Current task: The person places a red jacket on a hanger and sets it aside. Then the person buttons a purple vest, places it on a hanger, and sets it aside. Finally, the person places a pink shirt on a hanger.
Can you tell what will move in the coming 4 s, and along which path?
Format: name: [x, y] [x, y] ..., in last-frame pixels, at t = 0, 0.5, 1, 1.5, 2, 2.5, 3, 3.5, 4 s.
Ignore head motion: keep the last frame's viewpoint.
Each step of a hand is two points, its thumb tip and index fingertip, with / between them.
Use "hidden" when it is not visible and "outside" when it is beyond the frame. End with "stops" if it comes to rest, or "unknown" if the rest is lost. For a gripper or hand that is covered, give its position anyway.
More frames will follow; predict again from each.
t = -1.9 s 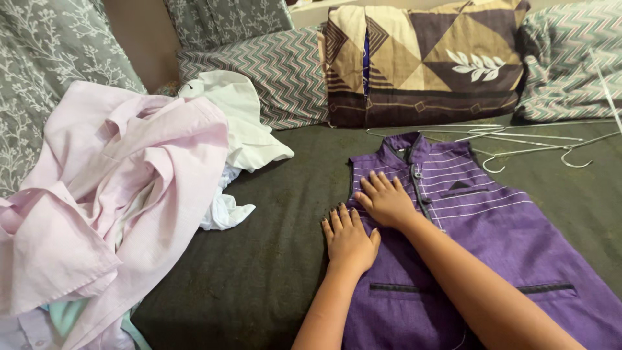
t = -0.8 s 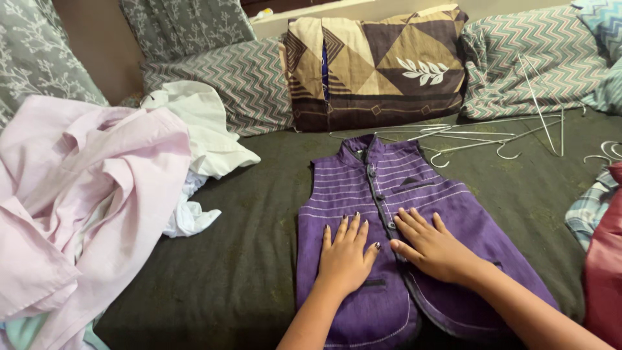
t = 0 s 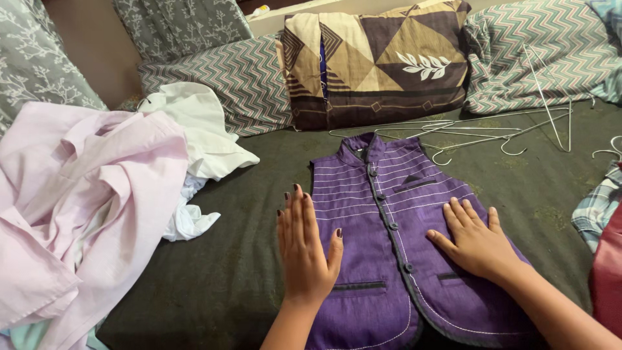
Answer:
purple vest: [398, 238] [398, 238] [399, 239] [404, 255] [404, 255] [404, 255] [404, 255] [404, 255] [407, 244]
white wire hanger: [447, 134] [447, 134] [447, 134] [447, 134] [447, 134] [447, 134] [447, 134] [465, 147] hidden
left hand: [341, 233]/[310, 197] [335, 233]/[307, 215] [308, 264]/[302, 236] [347, 243]/[345, 226] [351, 234]/[337, 212] [339, 230]/[321, 210] [341, 230]/[324, 210] [369, 184]/[359, 168] [346, 165]/[346, 165]
right hand: [433, 235]/[450, 203] [439, 229]/[451, 201] [481, 250]/[474, 210] [455, 254]/[454, 226] [400, 247]/[388, 220] [432, 206]/[425, 196] [452, 154]/[451, 140] [472, 126]/[476, 126] [508, 92]/[512, 83]

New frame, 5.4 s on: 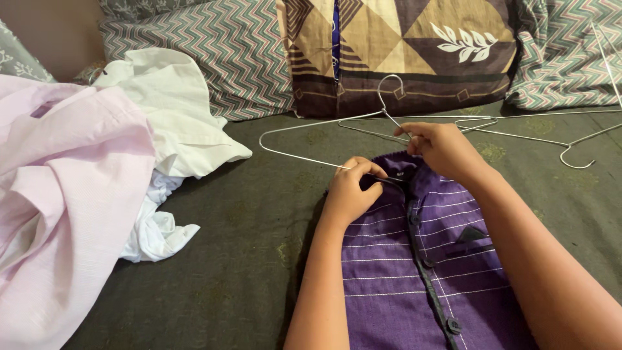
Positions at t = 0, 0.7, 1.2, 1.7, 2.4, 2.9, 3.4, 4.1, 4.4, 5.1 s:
white wire hanger: [374, 144] [391, 150] [382, 178] [410, 185] [440, 196] [426, 182] [446, 198] [436, 190] [434, 197] [434, 197]
left hand: [380, 185]/[383, 176] [367, 169]/[379, 165] [340, 170]/[313, 156] [324, 164]/[319, 156] [373, 165]/[336, 140] [387, 194]/[384, 181] [369, 195]/[372, 180] [361, 185]/[359, 176] [322, 164]/[329, 152] [418, 235]/[415, 212]
right hand: [417, 139]/[397, 132] [410, 128]/[406, 111] [459, 164]/[452, 169] [479, 166]/[471, 171] [378, 174]/[370, 127] [387, 178]/[361, 132] [373, 202]/[354, 169] [392, 176]/[403, 164] [412, 226]/[424, 215] [427, 223]/[428, 222]

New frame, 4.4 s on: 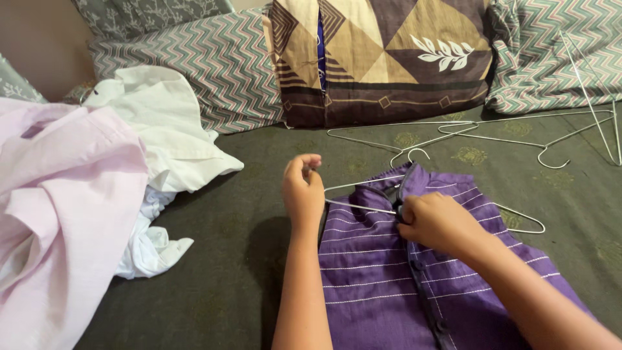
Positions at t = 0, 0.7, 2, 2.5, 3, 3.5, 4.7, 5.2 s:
purple vest: [420, 270] [421, 277] [423, 272] [421, 277] [421, 277] [423, 274] [428, 276] [429, 279]
white wire hanger: [418, 197] [418, 197] [418, 197] [418, 197] [418, 197] [418, 197] [446, 198] [451, 199]
left hand: [310, 170]/[317, 157] [406, 238]/[403, 215] [400, 239]/[397, 226] [401, 235]/[402, 226] [400, 237]/[403, 226] [393, 233]/[398, 224] [378, 254]/[396, 243] [370, 226]/[362, 224]
right hand: [400, 229]/[411, 218] [415, 226]/[416, 224] [420, 225]/[413, 212] [419, 227]/[412, 221] [415, 221]/[411, 220] [419, 216]/[418, 218] [414, 224]/[406, 221] [427, 238]/[427, 235]

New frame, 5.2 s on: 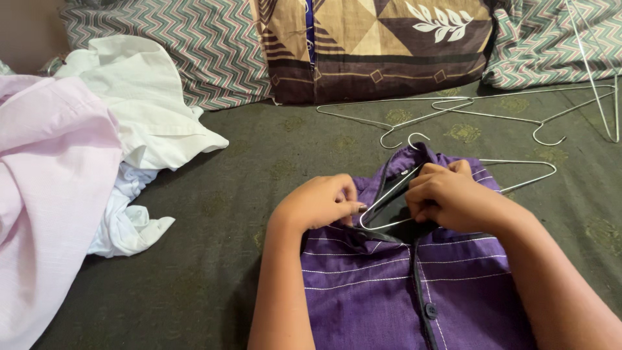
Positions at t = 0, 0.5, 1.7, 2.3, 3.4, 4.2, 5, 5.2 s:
purple vest: [418, 264] [422, 265] [414, 260] [412, 259] [408, 256] [407, 250] [411, 259] [410, 260]
white wire hanger: [442, 183] [446, 183] [409, 180] [375, 183] [375, 165] [375, 149] [379, 169] [379, 169]
left hand: [359, 211]/[351, 209] [377, 231]/[356, 221] [305, 187]/[303, 192] [270, 184]/[275, 182] [285, 183]/[286, 182] [281, 168]/[287, 167] [386, 188]/[376, 184] [381, 199]/[381, 176]
right hand: [417, 223]/[417, 219] [430, 230]/[429, 229] [401, 215]/[401, 201] [458, 150]/[460, 148] [468, 166]/[470, 157] [468, 152]/[471, 147] [389, 196]/[391, 180] [402, 200]/[389, 180]

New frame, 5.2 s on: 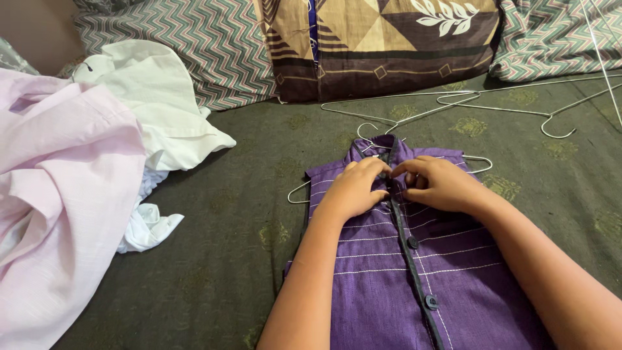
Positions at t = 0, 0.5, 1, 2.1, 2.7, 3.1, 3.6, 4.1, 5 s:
left hand: [386, 195]/[385, 172] [381, 191]/[375, 178] [379, 180]/[379, 165] [393, 203]/[391, 197] [392, 189]/[394, 192] [394, 173]/[394, 194] [395, 208]/[395, 200] [392, 204]/[393, 200] [392, 205]/[393, 184]
right hand: [406, 195]/[393, 176] [393, 200]/[401, 175] [414, 182]/[407, 167] [413, 202]/[405, 194] [410, 199]/[402, 191] [411, 191]/[399, 189] [412, 196]/[395, 191] [411, 206]/[392, 187] [409, 200]/[401, 175]

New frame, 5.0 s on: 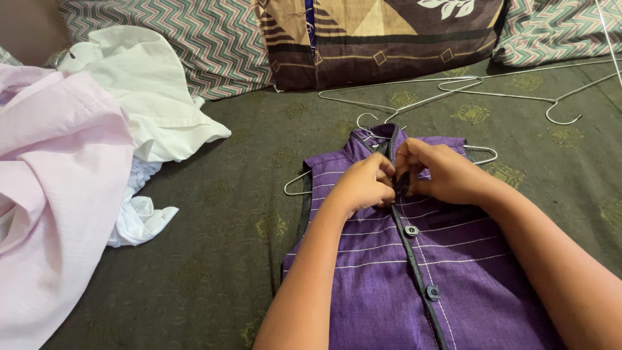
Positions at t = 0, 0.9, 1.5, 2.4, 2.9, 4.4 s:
left hand: [392, 197]/[393, 176] [391, 200]/[392, 196] stops
right hand: [410, 192]/[401, 167] [409, 186]/[398, 163] [411, 185]/[422, 192] [405, 201]/[414, 194] [408, 201]/[413, 191] [411, 195]/[407, 184]

